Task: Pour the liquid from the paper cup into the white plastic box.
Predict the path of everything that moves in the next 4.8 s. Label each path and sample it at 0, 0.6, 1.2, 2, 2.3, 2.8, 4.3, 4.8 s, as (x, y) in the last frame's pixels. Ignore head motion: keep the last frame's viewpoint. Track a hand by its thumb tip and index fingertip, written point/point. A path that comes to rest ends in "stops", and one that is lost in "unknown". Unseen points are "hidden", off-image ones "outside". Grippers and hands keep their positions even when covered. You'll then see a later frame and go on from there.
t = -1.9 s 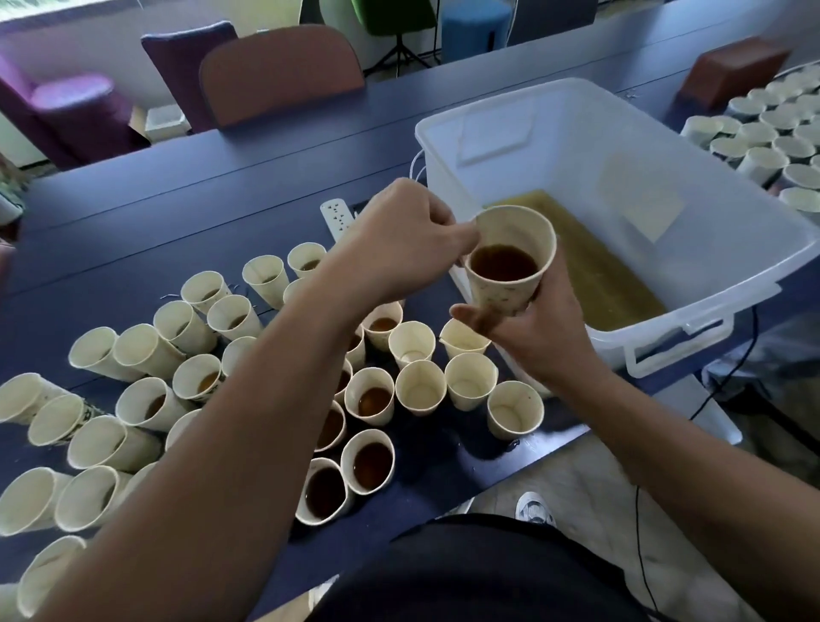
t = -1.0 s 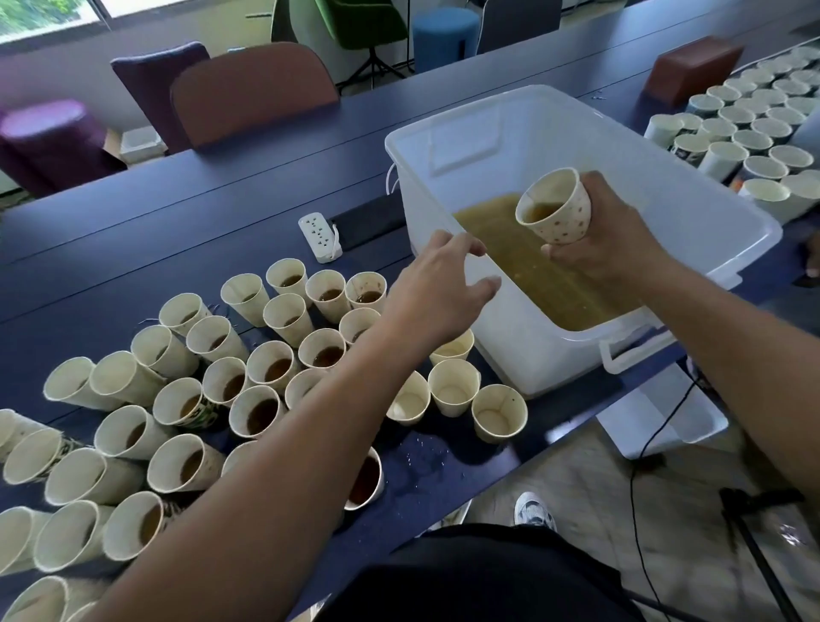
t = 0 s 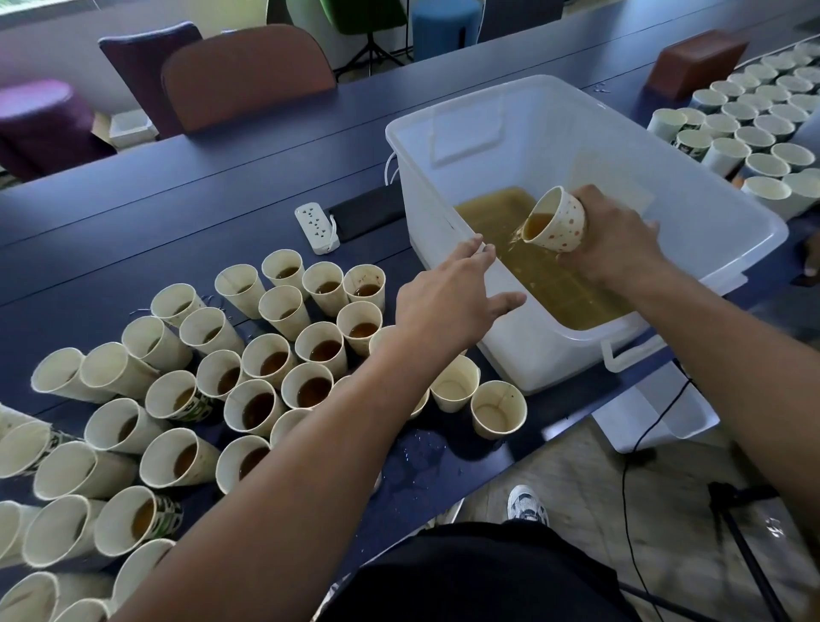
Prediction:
paper cup with orange dots: (555, 221) (554, 231) (549, 239) (553, 223) (543, 184) (386, 325) (426, 453) (426, 453)
white paper cup: (356, 477) (356, 477) (356, 477) (356, 477) (356, 477) (356, 477) (357, 474) (360, 445)
left hand: (524, 292)/(492, 242) (523, 294)/(493, 242) (524, 293)/(492, 242) (526, 291)/(494, 240) (485, 230)/(476, 229) (358, 323)/(361, 333) (340, 443)/(329, 457) (333, 424)/(322, 442)
right hand: (548, 249)/(573, 202) (567, 252)/(573, 202) (576, 253)/(562, 207) (563, 240)/(566, 195) (532, 223)/(573, 160) (381, 365)/(391, 300) (412, 395)/(419, 388) (416, 398)/(407, 394)

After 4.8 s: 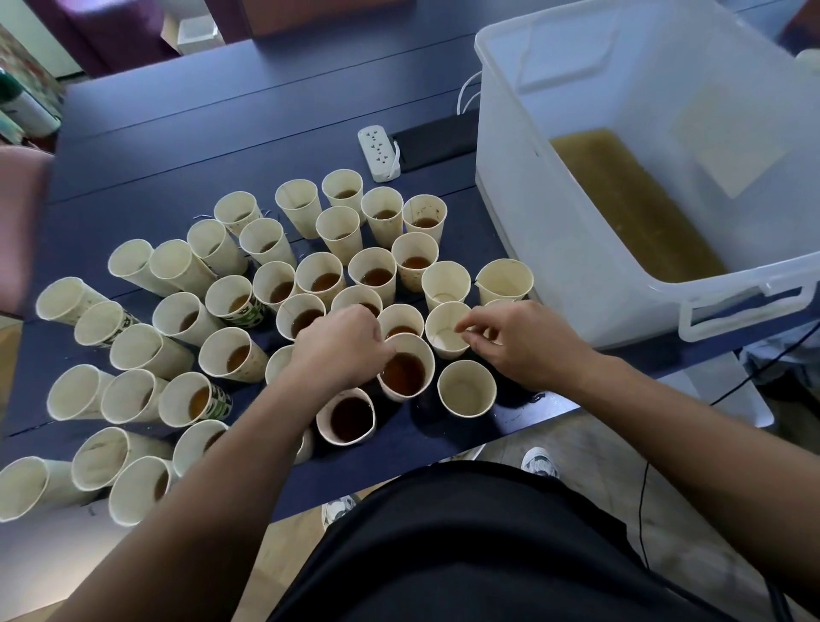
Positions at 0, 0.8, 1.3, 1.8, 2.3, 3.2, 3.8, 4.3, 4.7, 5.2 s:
white paper cup: (405, 368) (538, 195) (664, 149) (657, 178) (642, 195) (637, 201) (649, 184) (481, 176) (382, 319) (405, 381)
left hand: (381, 345)/(368, 360) (492, 107)/(468, 178) (595, 214)/(576, 180) (623, 236)/(579, 169) (620, 239)/(577, 175) (618, 243)/(576, 178) (621, 239)/(582, 176) (415, 151)/(422, 161) (350, 317)/(349, 318) (362, 327)/(355, 345)
right hand: (466, 334)/(457, 329) (474, 242)/(541, 158) (620, 191)/(675, 121) (633, 205)/(670, 157) (635, 216)/(653, 171) (654, 215)/(637, 167) (658, 197)/(663, 153) (453, 222)/(497, 132) (371, 361)/(373, 289) (402, 351)/(400, 349)

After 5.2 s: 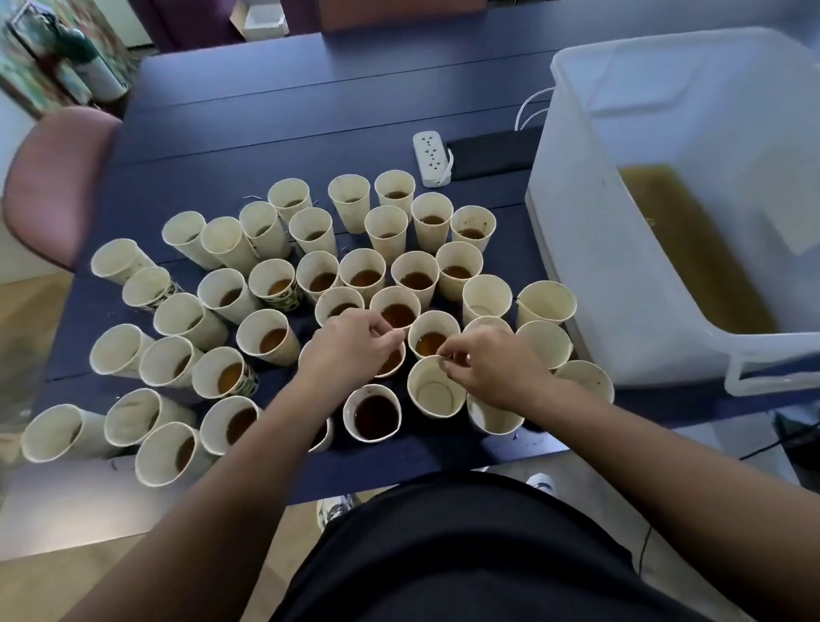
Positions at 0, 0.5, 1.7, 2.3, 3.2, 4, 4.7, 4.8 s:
white paper cup: (433, 335) (435, 336) (578, 172) (738, 173) (712, 215) (707, 222) (710, 224) (711, 205)
left hand: (402, 328)/(393, 345) (419, 323)/(399, 333) (534, 135)/(517, 182) (673, 222)/(647, 164) (677, 276)/(633, 190) (674, 277)/(633, 191) (680, 275)/(632, 190) (672, 272)/(634, 191)
right hand: (438, 357)/(435, 355) (457, 342)/(459, 326) (511, 213)/(557, 164) (694, 215)/(767, 145) (705, 243)/(751, 192) (753, 246)/(742, 190) (746, 245)/(751, 199) (736, 230)/(765, 185)

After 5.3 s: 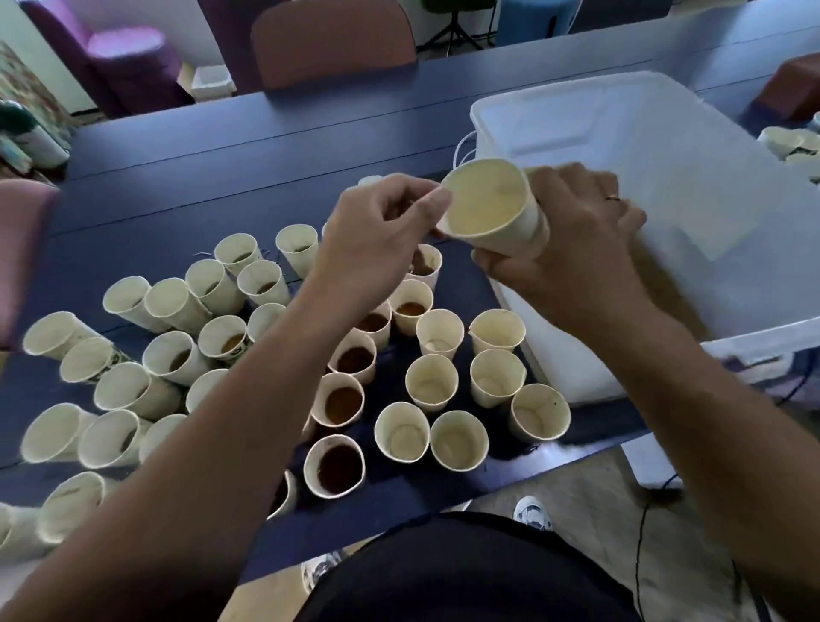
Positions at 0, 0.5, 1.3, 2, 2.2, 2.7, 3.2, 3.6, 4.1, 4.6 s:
white paper cup: (493, 208) (382, 320) (380, 366) (394, 382) stops
paper cup with orange dots: (411, 305) (411, 305) (411, 305) (410, 305) (413, 288) (409, 238) (539, 195) (650, 188) (653, 215) (641, 229)
left hand: (438, 190)/(448, 198) (348, 311)/(352, 312) (350, 350)/(352, 346) (367, 342)/(368, 336) (373, 333)/(375, 323) (444, 288)/(400, 259) (535, 272)/(512, 224) (587, 286)/(547, 227) (608, 290)/(560, 220) (607, 293)/(557, 224)
right hand: (481, 252)/(513, 184) (400, 266)/(397, 269) (412, 308)/(414, 298) (416, 307)/(422, 310) (416, 289)/(422, 292) (408, 240)/(416, 224) (491, 252)/(516, 193) (597, 233)/(634, 176) (642, 245)/(673, 195) (634, 245)/(664, 205)

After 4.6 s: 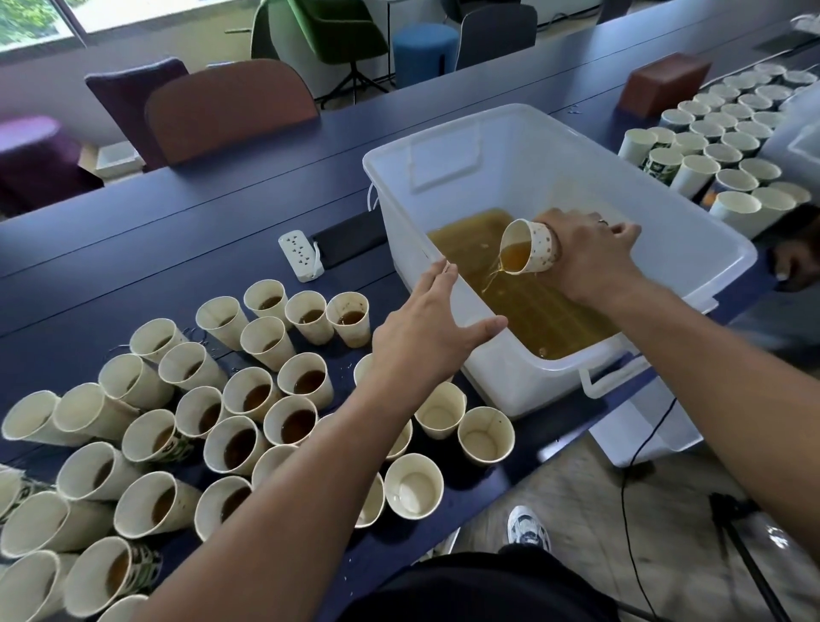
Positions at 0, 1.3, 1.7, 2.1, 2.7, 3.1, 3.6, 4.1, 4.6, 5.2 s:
paper cup with orange dots: (528, 247) (517, 267) (464, 221) (313, 301) (320, 329) (337, 351) (349, 349) stops
stained white paper cup: (348, 318) (348, 318) (348, 318) (348, 318) (348, 318) (348, 318) (348, 318) (349, 291) (324, 293) (385, 280)
left hand: (504, 317)/(451, 259) (505, 315)/(453, 258) (403, 245)/(408, 247) (285, 310)/(284, 306) (276, 382)/(276, 375) (278, 425)/(281, 416) (283, 434)/(288, 426) (294, 421)/(298, 411) (358, 362)/(306, 326) (419, 340)/(391, 318)
right hand: (526, 263)/(541, 223) (540, 274)/(520, 233) (458, 252)/(475, 185) (317, 350)/(310, 259) (330, 295)/(330, 294) (349, 322)/(349, 328) (350, 300)/(375, 322) (367, 275)/(379, 290) (349, 258)/(370, 293) (407, 221)/(415, 254)

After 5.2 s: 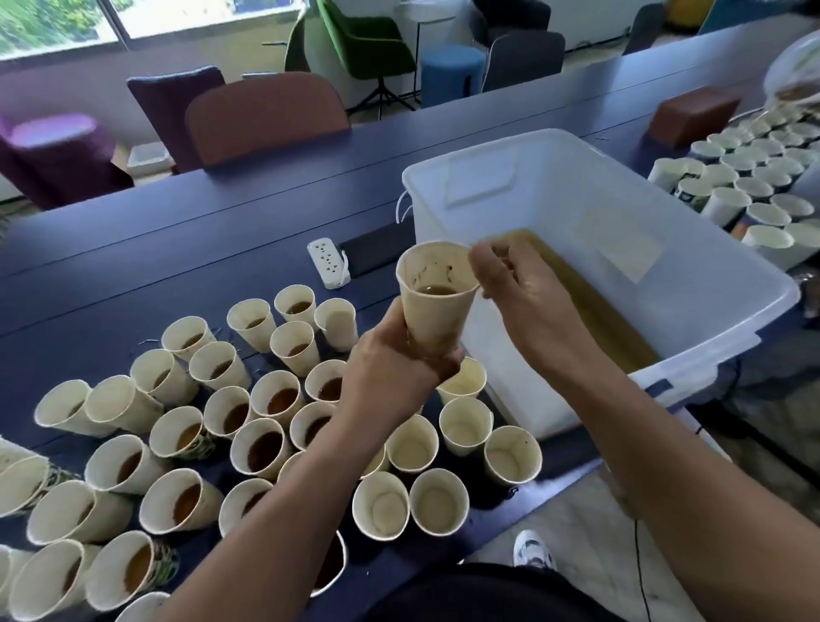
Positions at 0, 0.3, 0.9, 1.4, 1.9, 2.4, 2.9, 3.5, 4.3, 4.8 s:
stained white paper cup: (437, 295) (508, 259) (577, 235) (570, 267) (563, 273) (561, 277) (559, 277) (560, 298) (452, 253) (359, 310)
left hand: (458, 356)/(432, 332) (508, 332)/(482, 297) (540, 328)/(506, 273) (547, 338)/(495, 271) (548, 340)/(495, 272) (547, 340)/(496, 272) (546, 340)/(495, 273) (548, 339)/(496, 272) (460, 319)/(421, 274) (373, 355)/(331, 325)
right hand: (469, 240)/(467, 272) (458, 309)/(473, 252) (544, 275)/(576, 206) (558, 294)/(583, 247) (562, 297)/(584, 242) (567, 296)/(577, 244) (586, 291)/(566, 247) (584, 307)/(565, 268) (420, 279)/(457, 219) (371, 264)/(360, 274)

